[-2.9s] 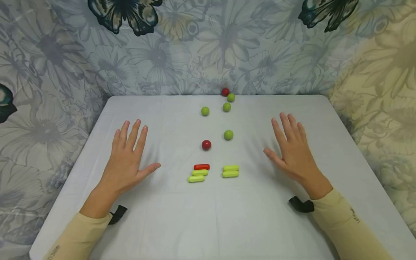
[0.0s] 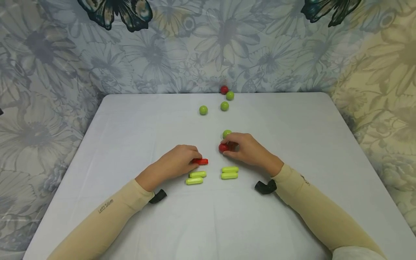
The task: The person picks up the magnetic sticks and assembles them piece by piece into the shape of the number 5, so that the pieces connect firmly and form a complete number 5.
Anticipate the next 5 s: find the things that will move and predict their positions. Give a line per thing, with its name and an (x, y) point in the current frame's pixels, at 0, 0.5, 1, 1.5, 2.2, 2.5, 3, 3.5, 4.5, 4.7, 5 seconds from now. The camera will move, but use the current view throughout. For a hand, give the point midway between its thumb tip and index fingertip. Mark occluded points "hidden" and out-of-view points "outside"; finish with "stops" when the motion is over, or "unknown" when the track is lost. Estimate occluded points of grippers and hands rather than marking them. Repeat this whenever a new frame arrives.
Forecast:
red magnetic stick: (201, 162) (203, 152) (207, 147) (209, 147) stops
green magnetic ball: (203, 110) (203, 110) (203, 110) (203, 110) (203, 110) (203, 110) (203, 110) (204, 110) (198, 115) (197, 122) (194, 131)
left hand: (204, 164) (208, 154) (212, 149) (214, 149) (206, 130) (200, 109) (208, 106) (210, 108) (205, 115) (203, 121) (201, 132)

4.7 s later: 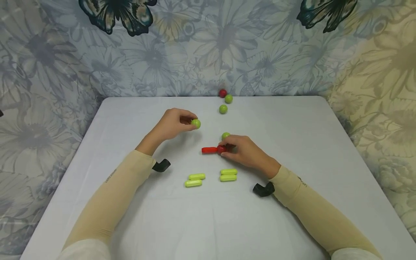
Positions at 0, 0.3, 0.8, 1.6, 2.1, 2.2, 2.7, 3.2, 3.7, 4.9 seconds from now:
green magnetic ball: (196, 123) (193, 133) (194, 144) (199, 149) stops
lime green magnetic stick: (229, 172) (229, 172) (229, 172) (229, 172) (229, 172) (229, 172) (229, 172) (229, 172) (226, 172) (204, 159)
left hand: (202, 124) (200, 134) (200, 144) (205, 149) stops
right hand: (226, 152) (227, 153) (228, 152) (228, 151) (228, 152) (228, 151) (231, 147) (239, 167) (233, 172) (211, 161)

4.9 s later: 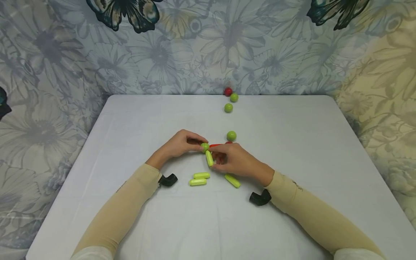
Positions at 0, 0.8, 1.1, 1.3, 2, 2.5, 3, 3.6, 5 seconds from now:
red magnetic ball: (229, 143) (229, 143) (229, 143) (229, 143) (229, 143) (229, 143) (231, 143) hidden (232, 133)
red magnetic stick: (216, 146) (216, 146) (216, 146) (216, 146) (216, 146) (216, 146) (218, 143) (218, 135) (220, 134)
green magnetic ball: (205, 147) (205, 147) (205, 146) (205, 147) (205, 147) (206, 146) (206, 143) (208, 134) (208, 133)
green magnetic ball: (231, 136) (231, 136) (231, 136) (231, 136) (231, 136) (231, 135) (234, 128) (227, 136) (212, 156)
lime green magnetic stick: (209, 158) (207, 158) (206, 158) (206, 158) (206, 158) (206, 158) (207, 154) (209, 146) (209, 142)
left hand: (211, 147) (211, 147) (211, 146) (212, 146) (211, 146) (211, 145) (212, 142) (214, 133) (215, 131)
right hand: (216, 161) (212, 164) (212, 163) (212, 163) (236, 136) (239, 136) (241, 129) (234, 138) (219, 157)

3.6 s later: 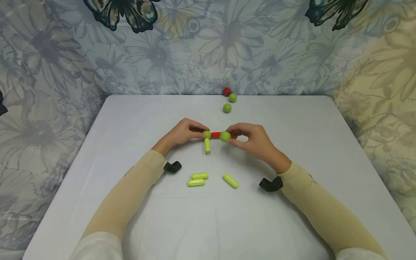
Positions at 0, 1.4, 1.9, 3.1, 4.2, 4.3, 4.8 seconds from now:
green magnetic ball: (225, 136) (210, 156) stops
lime green magnetic stick: (231, 181) (231, 181) (231, 181) (229, 179) (228, 155) (226, 153) (223, 153)
left hand: (213, 134) (213, 132) (213, 132) (217, 154) stops
right hand: (233, 138) (218, 157) (216, 157) (237, 184) (233, 160) (232, 157) (228, 156)

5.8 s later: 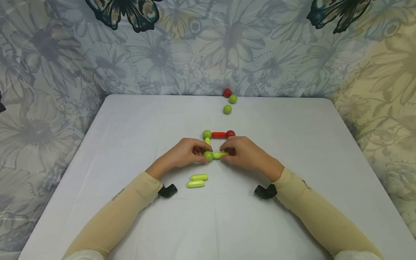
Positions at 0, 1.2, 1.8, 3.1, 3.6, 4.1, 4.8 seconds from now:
green magnetic ball: (227, 109) (227, 109) (227, 110) (235, 122) (237, 142) (235, 151) (231, 152)
right hand: (227, 157) (235, 105) (232, 109) (241, 124) (244, 143) (241, 152) (236, 153)

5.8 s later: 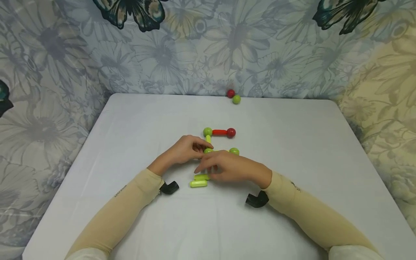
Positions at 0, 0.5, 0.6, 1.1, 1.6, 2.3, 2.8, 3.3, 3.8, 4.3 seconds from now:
lime green magnetic stick: (202, 177) (203, 180) (203, 181) (206, 182) (219, 168) (236, 164) stops
right hand: (209, 174) (207, 182) (209, 183) (217, 185) (225, 170) (242, 166) (245, 165) (246, 161) (239, 151) (239, 150)

